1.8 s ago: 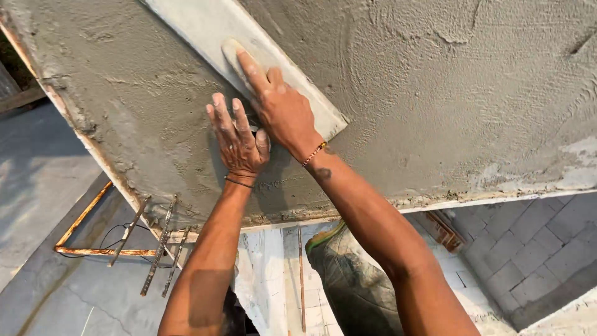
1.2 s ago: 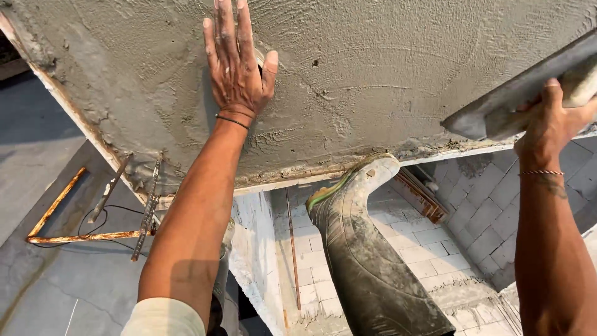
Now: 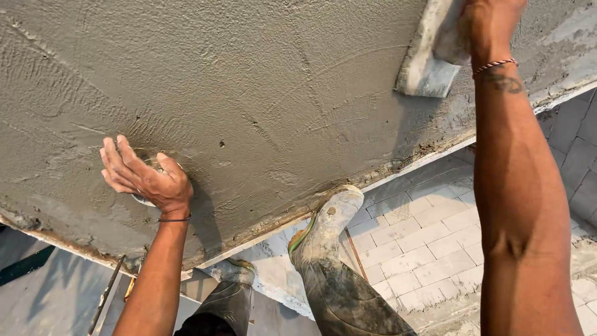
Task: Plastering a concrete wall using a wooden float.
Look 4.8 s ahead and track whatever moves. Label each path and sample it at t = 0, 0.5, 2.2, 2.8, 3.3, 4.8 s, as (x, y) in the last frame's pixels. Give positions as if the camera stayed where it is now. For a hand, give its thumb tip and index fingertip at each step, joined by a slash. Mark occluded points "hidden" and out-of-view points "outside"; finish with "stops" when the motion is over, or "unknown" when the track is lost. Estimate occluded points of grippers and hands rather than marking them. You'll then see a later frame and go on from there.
long wooden plastering float: (350, 105) (492, 101) outside outside (139, 69) (143, 171)
left hand: (164, 154)/(120, 137) (164, 148)/(118, 135) (155, 157)/(115, 150) (156, 162)/(132, 159) (148, 159)/(129, 152) (130, 300)/(110, 287)

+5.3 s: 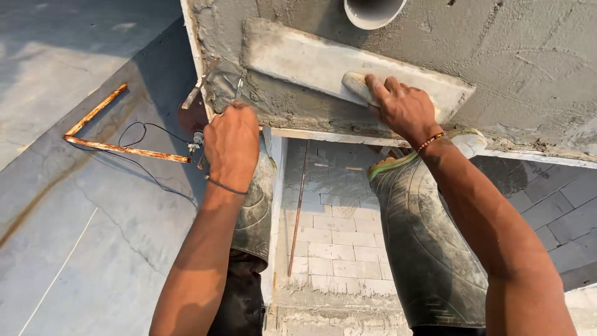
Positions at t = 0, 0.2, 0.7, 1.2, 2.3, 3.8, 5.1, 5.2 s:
long wooden plastering float: (353, 71) (386, 60) outside (577, 96) outside outside outside outside
left hand: (246, 116)/(243, 123) (243, 122)/(240, 126) (240, 124)/(237, 121) (245, 116)/(240, 119) (234, 129)/(234, 120) (211, 116)/(201, 110) outside outside
right hand: (372, 108)/(372, 78) (403, 93)/(402, 64) outside (532, 158)/(543, 147) outside outside outside outside

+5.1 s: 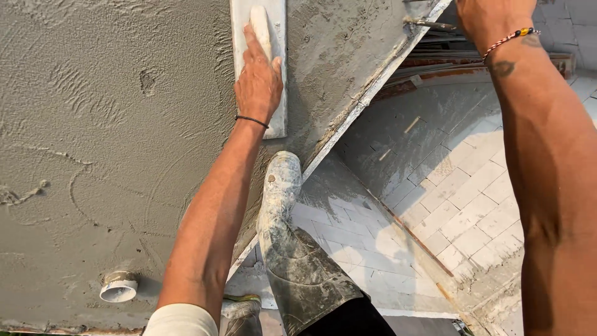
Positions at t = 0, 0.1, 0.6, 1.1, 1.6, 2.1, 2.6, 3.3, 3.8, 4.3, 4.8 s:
long wooden plastering float: (258, 23) (258, 21) outside outside outside outside (262, 2) (265, 18) (258, 17) (263, 25) (263, 25)
left hand: (280, 60)/(245, 26) (277, 60)/(242, 24) (276, 58)/(245, 27) (274, 60)/(241, 31) (276, 60)/(242, 30) (280, 58)/(241, 35) (279, 54)/(240, 32) (282, 70)/(248, 49) (279, 72)/(245, 58) outside/(379, 16) outside/(432, 36)
right hand: outside/(474, 5) outside/(472, 5) (454, 5)/(453, 12) outside/(453, 6) (456, 5)/(457, 11) (443, 16)/(444, 27) (446, 10)/(448, 19) (447, 3)/(457, 15) (441, 29)/(446, 44) outside outside

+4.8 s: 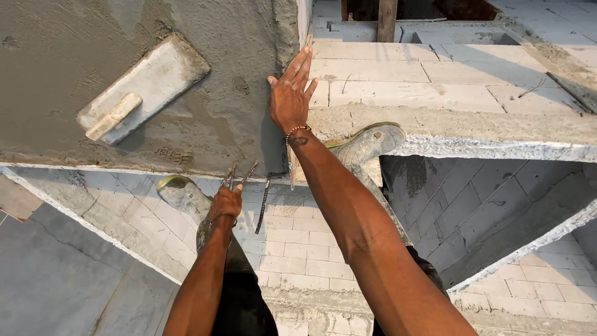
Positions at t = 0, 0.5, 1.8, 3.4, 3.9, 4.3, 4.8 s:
long wooden plastering float: (145, 90) (145, 90) (145, 90) (174, 61) (177, 43) (196, 10) (202, 36)
left hand: (240, 180)/(228, 190) (243, 179)/(238, 188) (240, 180)/(238, 190) (245, 181)/(246, 183) (238, 184)/(238, 185) (242, 181)/(245, 183) (239, 180)/(239, 183)
right hand: (270, 71)/(306, 43) (284, 60)/(308, 25) (257, 46)/(315, 38) (148, 122)/(150, 108) (175, 66)/(164, 78) (202, 45)/(195, 55) (175, 59)/(176, 25)

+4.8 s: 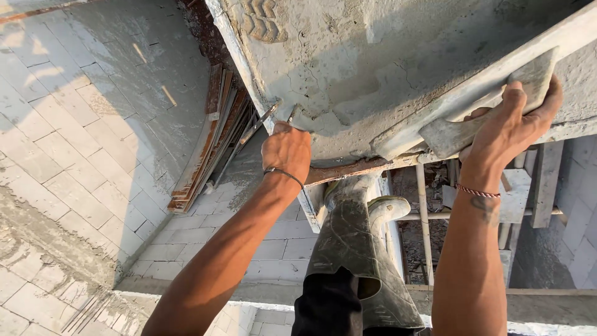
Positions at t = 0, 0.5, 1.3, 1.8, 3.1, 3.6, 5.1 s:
long wooden plastering float: (499, 79) (346, 46) (311, 25) (526, 74) (546, 46) outside hidden
left hand: (293, 141)/(285, 140) (290, 140)/(283, 122) (278, 147)/(276, 122) (294, 141)/(285, 131) (299, 138)/(294, 125) (309, 136)/(307, 131) (279, 101)/(280, 101)
right hand: (516, 82)/(542, 72) (338, 64)/(352, 10) (289, 29)/(299, 5) (531, 86)/(575, 50) (537, 72)/(578, 43) (503, 69)/(554, 31) unknown

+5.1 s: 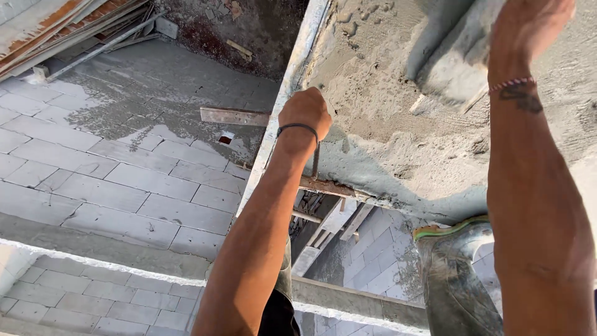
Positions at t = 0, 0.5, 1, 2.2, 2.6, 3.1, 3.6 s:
long wooden plastering float: hidden hidden hidden (374, 37) (441, 56) (576, 166) (419, 70)
left hand: (320, 111)/(314, 108) (321, 109)/(313, 106) (307, 118)/(302, 114) (303, 109)/(297, 103) (304, 118)/(298, 125) (305, 122)/(300, 124) (307, 123)/(306, 124)

